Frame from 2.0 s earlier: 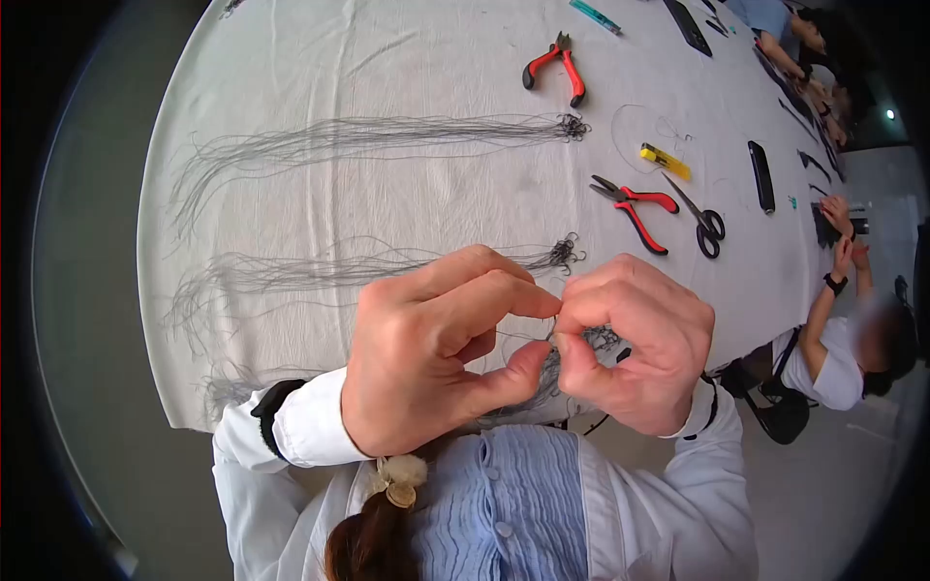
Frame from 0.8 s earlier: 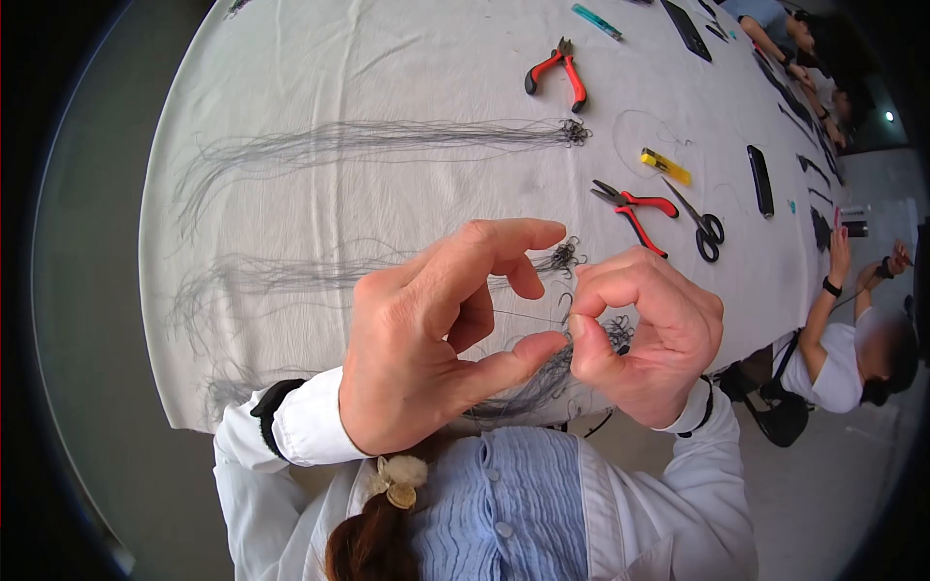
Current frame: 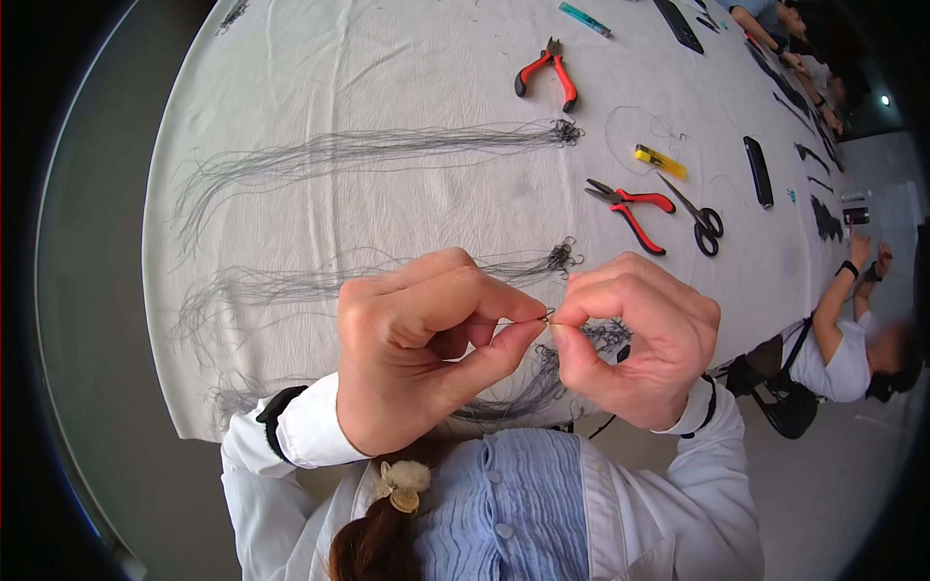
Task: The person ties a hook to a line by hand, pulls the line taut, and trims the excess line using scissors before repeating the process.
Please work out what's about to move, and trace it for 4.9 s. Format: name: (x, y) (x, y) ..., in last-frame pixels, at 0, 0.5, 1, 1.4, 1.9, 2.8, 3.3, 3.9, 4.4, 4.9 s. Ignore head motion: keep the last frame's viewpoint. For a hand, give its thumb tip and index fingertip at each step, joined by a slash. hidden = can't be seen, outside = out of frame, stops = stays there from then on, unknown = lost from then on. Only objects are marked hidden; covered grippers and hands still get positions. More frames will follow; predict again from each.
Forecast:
fishing hook with thin line: (549, 317) (549, 313) (570, 305) (509, 238) (393, 134) hidden hidden hidden hidden hidden
left hand: (519, 333)/(523, 318) (521, 329)/(523, 312) (514, 325)/(518, 310) (269, 367)/(244, 341) (177, 180)/(181, 187) (453, 396)/(451, 382) (497, 405)/(535, 349) (512, 400)/(564, 350) (502, 423)/(544, 387) (471, 409)/(507, 352)
right hand: (570, 321)/(581, 320) (573, 314)/(577, 296) (604, 306)/(616, 300) (685, 181)/(690, 184) (587, 133)/(593, 138) (592, 317)/(585, 311) (634, 292)/(629, 286) (625, 322)/(626, 312) (641, 320)/(645, 314) (628, 158)/(626, 151)

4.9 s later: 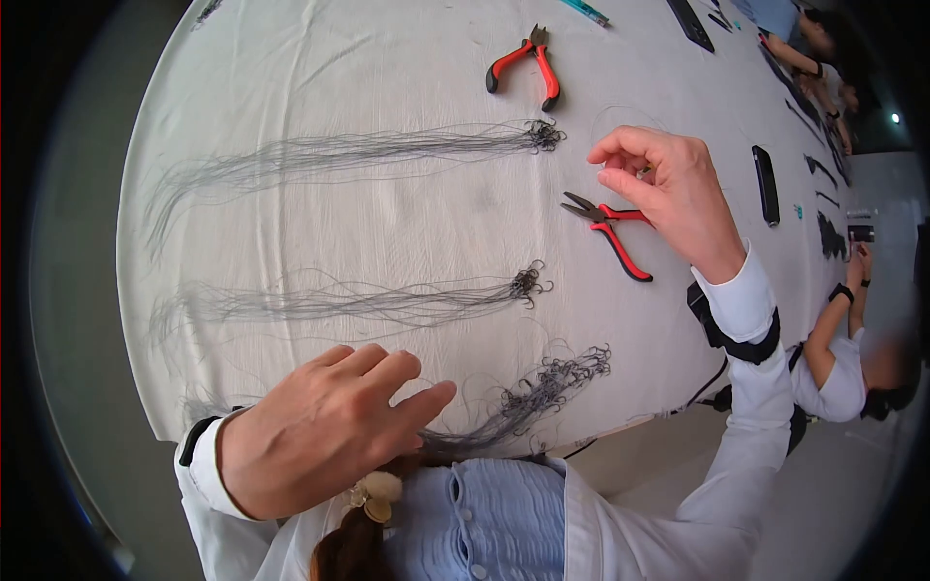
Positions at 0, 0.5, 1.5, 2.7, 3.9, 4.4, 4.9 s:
fishing hook with thin line: hidden hidden (539, 136) (416, 276) (417, 278) (413, 290) (411, 314)
left hand: (404, 456)/(442, 402) (388, 366)/(394, 304) (389, 364)/(394, 305) (376, 297)/(374, 285) (386, 303)/(383, 292) (378, 301)/(382, 297) (374, 321)/(370, 319)
right hand: (612, 172)/(610, 163) (568, 145)/(567, 131) (558, 138)/(558, 130) (449, 279)/(449, 254) (458, 267)/(443, 255) (450, 287)/(430, 274) (453, 294)/(429, 300)

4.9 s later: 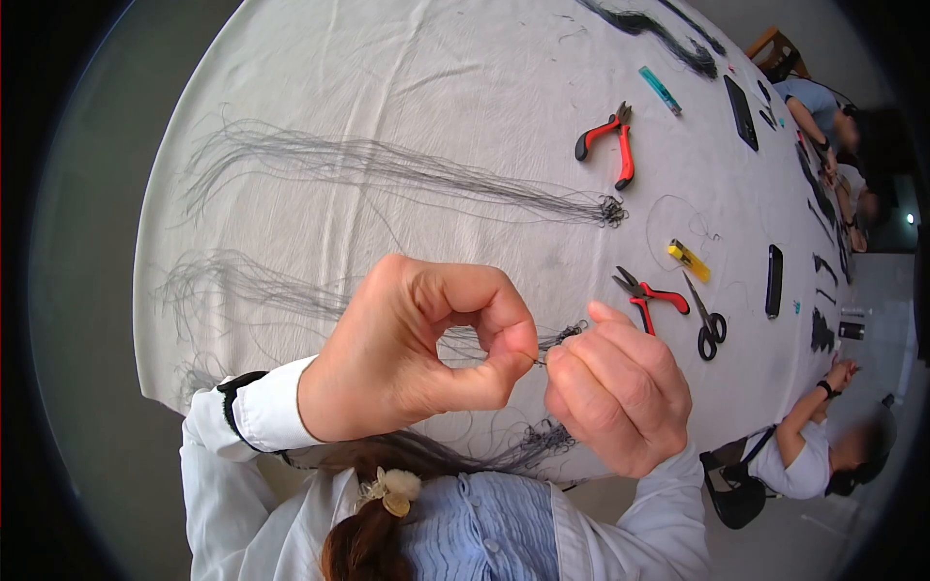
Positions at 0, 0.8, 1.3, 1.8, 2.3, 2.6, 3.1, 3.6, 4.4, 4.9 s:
fishing hook with thin line: (539, 362) (547, 353) (535, 364) (538, 360) (533, 365) (527, 368) (543, 347) (547, 347) (557, 340) (548, 343)
left hand: (507, 363)/(506, 360) (524, 359)/(518, 350) (503, 363)/(502, 359) (505, 367)/(501, 360) (506, 366)/(507, 362) (497, 378)/(497, 370) (518, 350)/(509, 346) (524, 355)/(522, 346) (532, 336)/(531, 345) (522, 359)/(519, 340)
right hand: (565, 350)/(560, 355) (575, 350)/(583, 348) (563, 361)/(565, 356) (562, 359)/(564, 351) (564, 356)/(564, 355) (558, 359)/(558, 361) (560, 348)/(571, 335) (566, 347)/(575, 336) (576, 346)/(584, 335) (563, 351)/(577, 346)

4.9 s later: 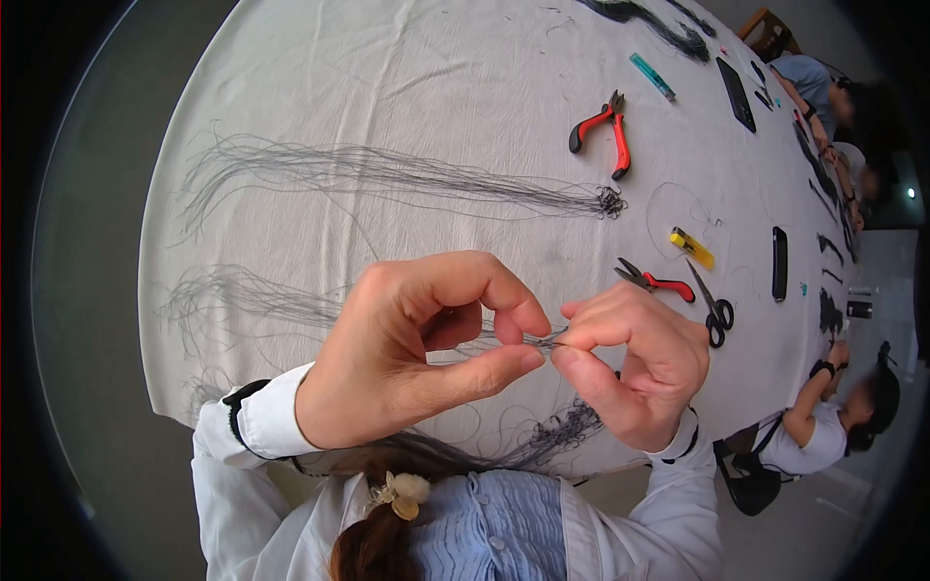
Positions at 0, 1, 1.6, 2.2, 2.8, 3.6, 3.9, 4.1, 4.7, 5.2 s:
fishing hook with thin line: (546, 343) (539, 346) (545, 353) (537, 354) (530, 344) (548, 352) (543, 352) (540, 354) (535, 361) (543, 359)
left hand: (521, 360)/(517, 341) (519, 347)/(511, 343) (504, 346)/(527, 338) (518, 353)/(517, 354) (511, 344)/(501, 345) (512, 360)/(522, 332) (523, 369)/(514, 346) (520, 370)/(511, 355) (501, 363)/(509, 359) (496, 360)/(522, 352)
right hand: (563, 350)/(576, 344) (560, 349)/(567, 347) (552, 368)/(558, 364) (561, 337)/(556, 355) (564, 339)/(558, 352) (556, 363)/(553, 363) (551, 367)/(559, 363) (552, 362)/(566, 359) (556, 362)/(564, 358) (549, 371)/(553, 372)

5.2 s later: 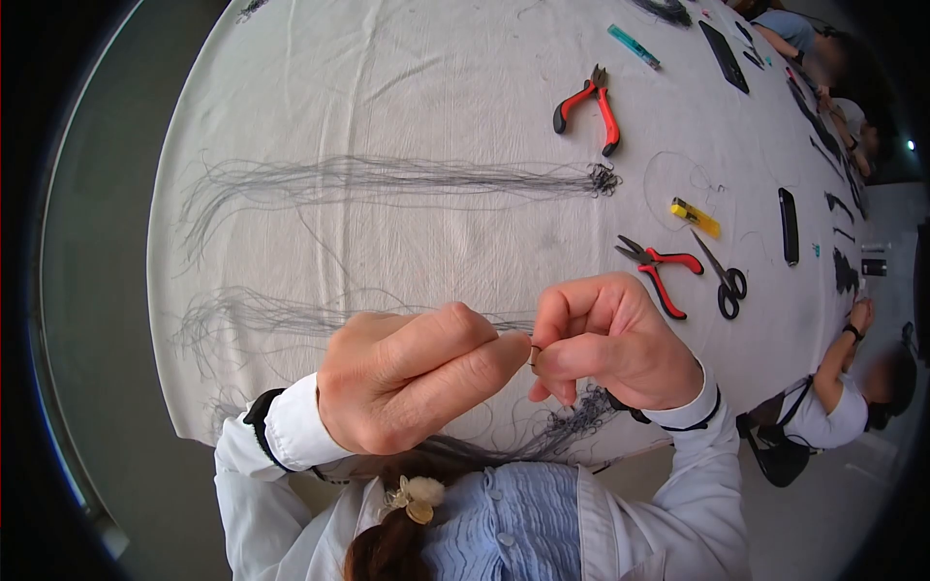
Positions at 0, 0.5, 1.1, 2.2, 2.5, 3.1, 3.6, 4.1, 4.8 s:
fishing hook with thin line: (535, 350) (533, 357) (538, 420) (539, 390) (554, 372) (425, 179) hidden hidden hidden
left hand: (489, 354)/(510, 344) (522, 388)/(510, 352) (492, 409)/(507, 414) (505, 405)/(511, 396) (419, 389)/(418, 379) (201, 187)/(204, 188) (199, 223)/(205, 186) (479, 468)/(500, 438) (514, 444)/(556, 412)
right hand: (540, 362)/(546, 363) (549, 361)/(561, 362) (549, 432)/(557, 427) (565, 400)/(577, 399) (609, 365)/(620, 373) (636, 194)/(639, 199) (678, 241)/(675, 236) (625, 380)/(620, 370) (639, 422)/(642, 408)

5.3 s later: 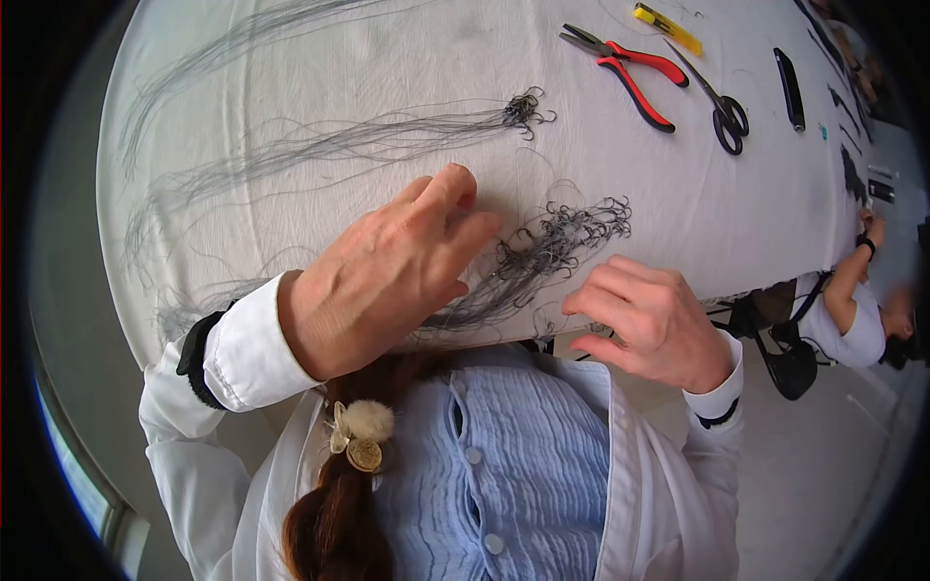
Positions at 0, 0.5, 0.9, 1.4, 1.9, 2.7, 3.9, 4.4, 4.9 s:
fishing hook with thin line: hidden hidden hidden hidden (618, 201) (681, 315) (704, 207) (665, 196) (341, 244)
small hook with short curled line: hidden hidden hidden hidden hidden hidden (668, 195) (690, 201) (674, 190)
left hand: (447, 284)/(495, 223) (451, 291)/(497, 228) (446, 284)/(495, 226) (441, 289)/(491, 229) (440, 303)/(497, 235) (478, 315)/(528, 247) (483, 323)/(540, 245) (502, 442)/(492, 350) (71, 352)/(89, 357)
right hand: (583, 341)/(585, 317) (637, 276)/(640, 266) (579, 314)/(578, 309) (596, 307)/(594, 298) (633, 205)/(635, 190) (708, 311)/(713, 297) (728, 214)/(733, 210) (788, 160)/(794, 92) (735, 105)/(734, 51)

